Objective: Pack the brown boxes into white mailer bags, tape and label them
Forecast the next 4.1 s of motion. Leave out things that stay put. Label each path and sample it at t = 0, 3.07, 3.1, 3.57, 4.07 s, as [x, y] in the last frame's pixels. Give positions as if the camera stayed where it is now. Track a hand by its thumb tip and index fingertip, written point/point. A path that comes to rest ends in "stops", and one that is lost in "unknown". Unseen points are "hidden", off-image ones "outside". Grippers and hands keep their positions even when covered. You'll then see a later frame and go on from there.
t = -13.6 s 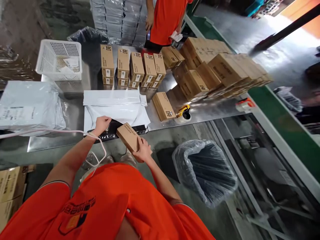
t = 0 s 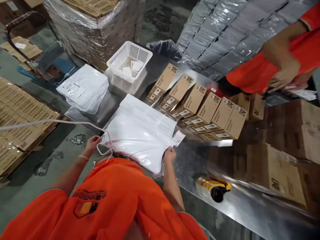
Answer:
white mailer bag: [138, 139] [132, 140] [132, 139] [128, 138] [128, 136]
right hand: [170, 147]/[169, 150] [152, 132]/[153, 132] [150, 130]/[150, 130] [120, 113]/[120, 113] [120, 110]/[123, 113]

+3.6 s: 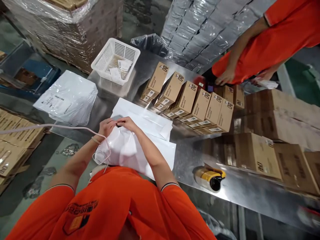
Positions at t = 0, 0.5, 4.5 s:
black bin with clear plastic liner: [213, 229] [213, 229] outside
right hand: [114, 123]/[115, 122] [114, 119]/[118, 122] [182, 212]/[184, 215]

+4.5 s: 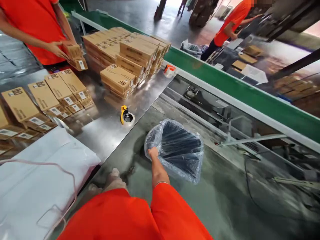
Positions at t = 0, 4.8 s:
right hand: [148, 150]/[151, 149] [20, 224]/[29, 210]

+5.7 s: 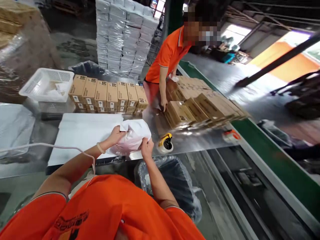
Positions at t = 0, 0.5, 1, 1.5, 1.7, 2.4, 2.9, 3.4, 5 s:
white mailer bag: [133, 136] [126, 138] [130, 141] [127, 140] [136, 140] [149, 139] stops
yellow tape dispenser: [166, 143] [166, 143] [166, 143] [166, 143] [166, 143] [166, 143] [166, 143] [166, 143] [164, 135]
left hand: [128, 130]/[128, 130] [122, 132]/[121, 126] [130, 140]/[131, 133] [137, 135]/[131, 139] [142, 131]/[136, 135] [153, 132]/[151, 128] [154, 133]/[151, 136] [149, 129]/[149, 128] [154, 120]/[153, 121]
right hand: [144, 134]/[143, 136] [121, 139]/[123, 133] [126, 133]/[131, 139] [136, 139]/[138, 133] [144, 133]/[142, 134] [155, 135]/[154, 134] [155, 137]/[156, 133] [154, 132]/[154, 135] [179, 139]/[172, 138]

